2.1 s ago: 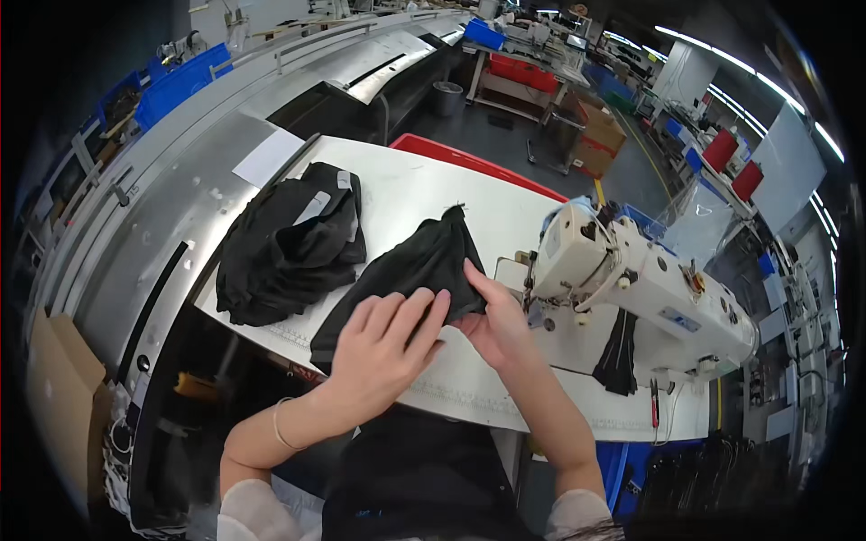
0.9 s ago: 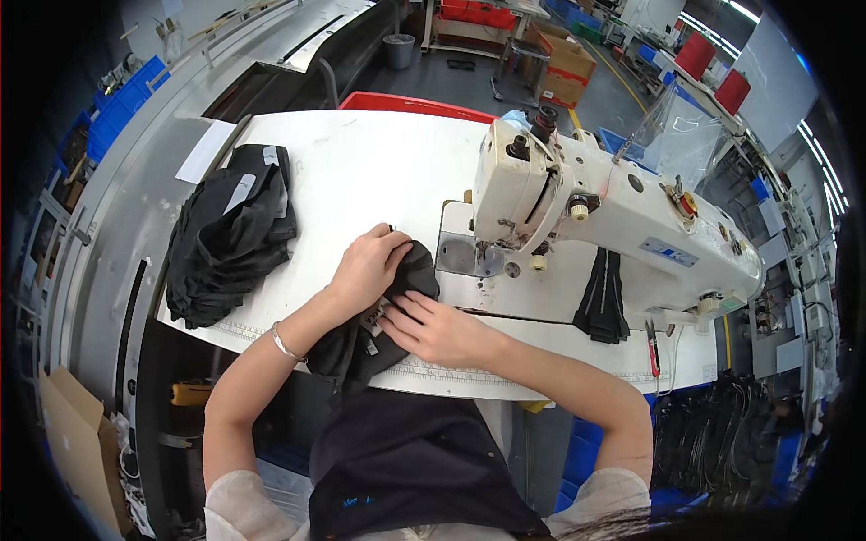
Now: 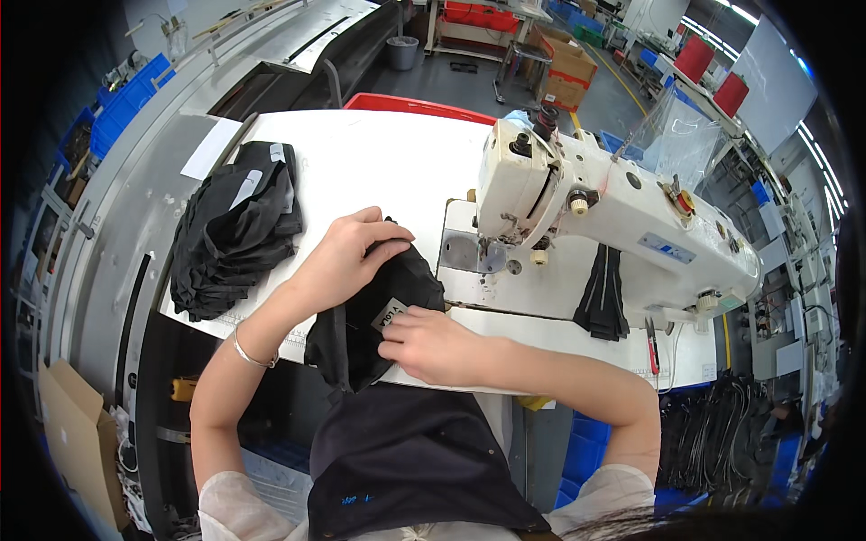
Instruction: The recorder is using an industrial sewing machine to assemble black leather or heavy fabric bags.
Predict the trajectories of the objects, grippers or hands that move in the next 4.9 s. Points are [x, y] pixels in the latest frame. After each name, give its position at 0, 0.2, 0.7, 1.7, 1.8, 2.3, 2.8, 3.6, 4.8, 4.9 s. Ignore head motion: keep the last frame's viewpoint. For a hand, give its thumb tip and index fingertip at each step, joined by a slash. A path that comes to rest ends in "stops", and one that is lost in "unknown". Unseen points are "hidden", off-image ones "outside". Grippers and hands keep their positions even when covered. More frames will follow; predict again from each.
black fabric bag lining with label: [372, 308] [376, 322] [356, 289] [391, 327] [399, 325] [416, 316] [405, 297] [433, 270] stops
black zipper: hidden hidden hidden hidden hidden hidden hidden hidden [583, 368] [546, 377]
left hand: [399, 249]/[410, 236] [396, 261]/[407, 247] [331, 206]/[340, 195] [436, 257]/[434, 251] [444, 252]/[446, 246] [462, 235]/[470, 215] [449, 187]/[452, 185] [551, 330]/[563, 320] [575, 350]/[570, 365] [527, 360]/[535, 346]
right hand: [402, 374]/[399, 363] [396, 392]/[397, 384] [429, 375]/[418, 360] [436, 384]/[412, 343] [452, 382]/[426, 344] [464, 348]/[451, 319] [461, 366]/[453, 328] [605, 234]/[605, 226] [606, 394]/[602, 368] [562, 402]/[559, 366]

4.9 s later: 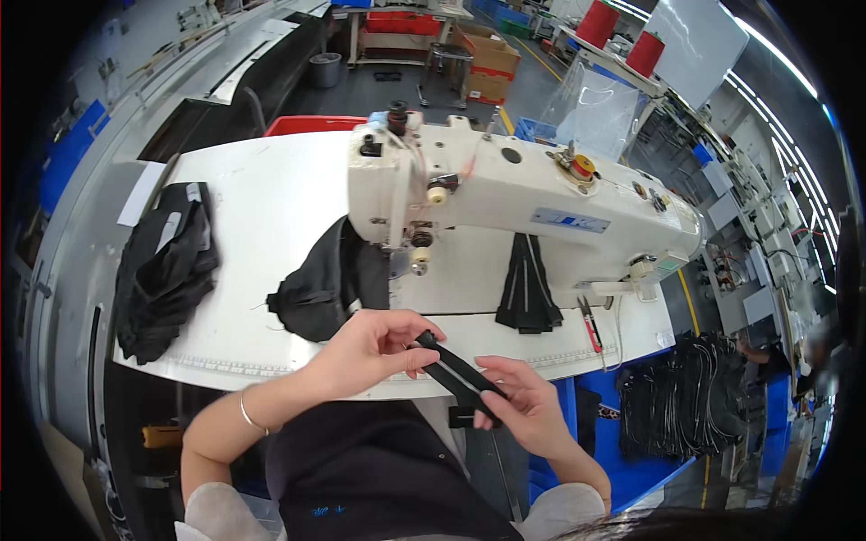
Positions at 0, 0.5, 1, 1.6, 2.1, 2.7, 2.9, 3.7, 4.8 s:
black fabric bag lining with label: [332, 281] [332, 281] [332, 281] [332, 281] [318, 262] [300, 261] [291, 264] [277, 271] [274, 268]
black zipper: [460, 376] [392, 389] [383, 390] [393, 422] [407, 357] [386, 351] [390, 347] [386, 356] [384, 361]
left hand: [432, 361]/[440, 345] [383, 389]/[386, 365] [281, 380]/[282, 359] [384, 425]/[396, 418] [331, 337]/[337, 300] [368, 314]/[376, 295] [367, 315]/[377, 295] [343, 322]/[368, 296] [345, 321]/[370, 303]
right hand: [484, 399]/[475, 362] [405, 394]/[399, 371] [505, 387]/[496, 381] [390, 444]/[383, 428] [416, 359]/[404, 338] [417, 321]/[403, 307] [412, 322]/[400, 302] [401, 330]/[394, 318] [394, 349]/[387, 329]

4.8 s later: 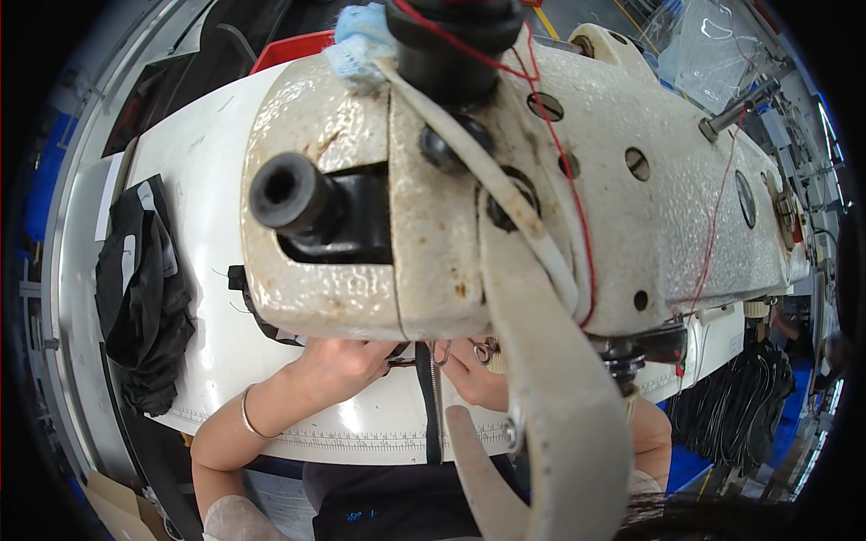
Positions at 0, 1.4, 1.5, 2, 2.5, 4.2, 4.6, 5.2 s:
black fabric bag lining with label: [257, 314] [270, 285] [270, 284] [267, 279] [295, 289] [292, 337] [277, 290] [336, 392]
black zipper: [430, 399] [439, 396] [438, 396] [437, 394] [432, 378] [431, 403] [426, 381] [432, 383]
left hand: [374, 348]/[407, 326] [398, 331]/[412, 307] [395, 328]/[408, 306] [390, 329]/[407, 308] [374, 369]/[377, 343] [401, 365]/[418, 344] [379, 340]/[380, 326] [371, 444]/[368, 432]
right hand: [443, 378]/[432, 353] [461, 344]/[440, 327] [455, 345]/[435, 331] [466, 339]/[429, 322] [477, 355]/[459, 336] [455, 374]/[439, 350] [452, 384]/[430, 372] [439, 492]/[424, 450]

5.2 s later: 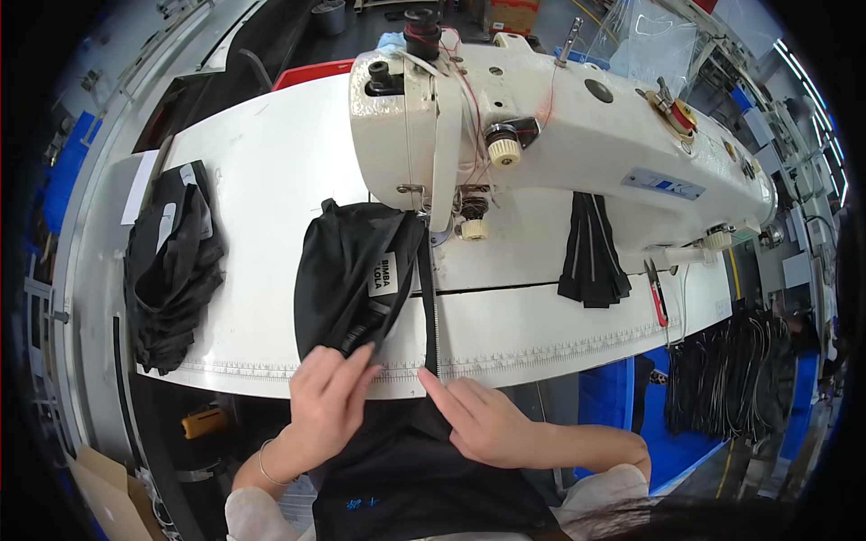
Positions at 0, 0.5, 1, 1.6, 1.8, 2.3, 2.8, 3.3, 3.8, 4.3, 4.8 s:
black fabric bag lining with label: [352, 277] [339, 232] [370, 292] [372, 294] [371, 295] [372, 294] [372, 296] [347, 281] [343, 274] [338, 266] [334, 259]
black zipper: [429, 314] [425, 306] [433, 320] [430, 323] [431, 322] [433, 323] [434, 329] [431, 322] [433, 295] [431, 312] [445, 312]
left hand: [373, 372]/[372, 350] [309, 224]/[317, 219] [405, 395]/[419, 374] [403, 390]/[418, 370] [405, 394]/[422, 370] [407, 395]/[422, 371] [409, 390]/[423, 368] [404, 307]/[423, 278] [383, 292]/[400, 272] [385, 304]/[411, 276] [386, 296]/[413, 270]
right hand: [436, 431]/[422, 375] [456, 412]/[439, 386] [456, 411]/[444, 393] [455, 421]/[444, 398] [457, 422]/[444, 398] [456, 423]/[445, 398] [453, 423]/[444, 395] [454, 331]/[440, 310] [443, 312]/[428, 279] [444, 323]/[433, 305] [463, 290]/[453, 281]

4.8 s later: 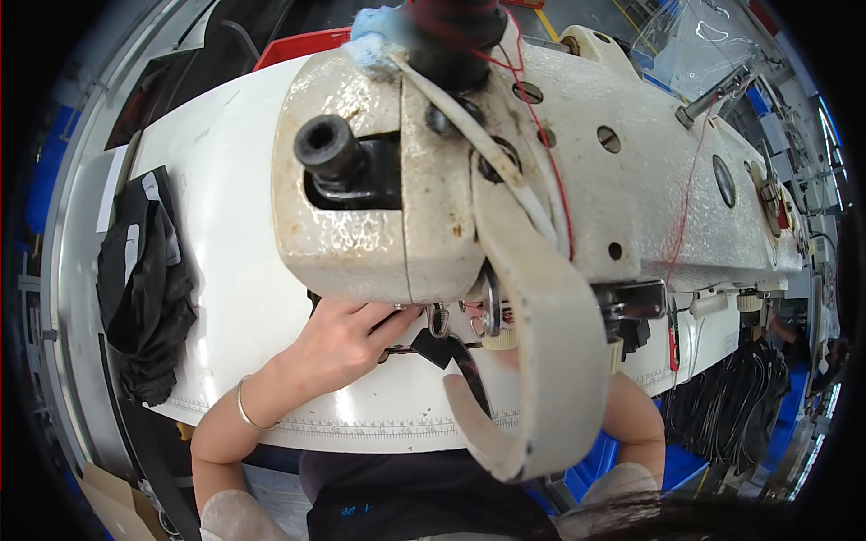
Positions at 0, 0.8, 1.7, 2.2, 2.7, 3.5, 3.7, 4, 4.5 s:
black fabric bag lining with label: [317, 299] [317, 234] [247, 341] [244, 297] [260, 259] [269, 281] [295, 290] [269, 289] [288, 295]
black zipper: [447, 354] [435, 361] [388, 407] [399, 373] [416, 382] [410, 492] stops
left hand: [379, 340]/[411, 313] [359, 323]/[387, 288] [387, 348]/[384, 296] [371, 260]/[378, 242] [398, 249]/[417, 224] [207, 332]/[209, 306] [208, 341]/[236, 332] [206, 246]/[214, 231] [374, 330]/[385, 303]
right hand: [468, 325]/[456, 313] [449, 367]/[427, 346] [396, 339]/[384, 331] [430, 347]/[410, 329] [462, 327]/[429, 309] [406, 468]/[386, 458] [349, 309]/[340, 283] [350, 323]/[350, 310] [373, 390]/[370, 334]

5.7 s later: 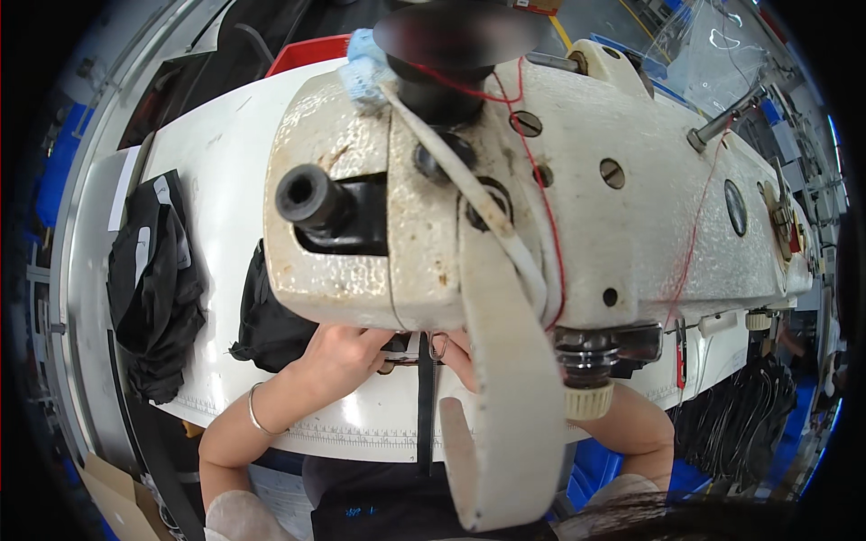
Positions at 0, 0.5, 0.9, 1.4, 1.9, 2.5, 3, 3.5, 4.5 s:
black fabric bag lining with label: [271, 327] [277, 338] [279, 340] [286, 341] [294, 337] [293, 292] [284, 301] [275, 302] [296, 285]
black zipper: [425, 399] [428, 389] [431, 381] [434, 372] [440, 401] [431, 399] [425, 393] [418, 389] [422, 404]
left hand: [380, 350]/[406, 317] [381, 350]/[408, 320] [393, 339]/[411, 315] [405, 358]/[415, 325] [412, 350]/[431, 322] [401, 328]/[419, 310] [395, 338]/[408, 321] [392, 332]/[407, 316] [392, 319]/[401, 299]
right hand: [454, 353]/[446, 338] [470, 372]/[472, 370] [470, 370]/[475, 366] [465, 360]/[450, 345] [463, 359]/[452, 351] [465, 352]/[445, 324] [481, 341]/[435, 328] [467, 340]/[449, 322] [454, 350]/[444, 334]

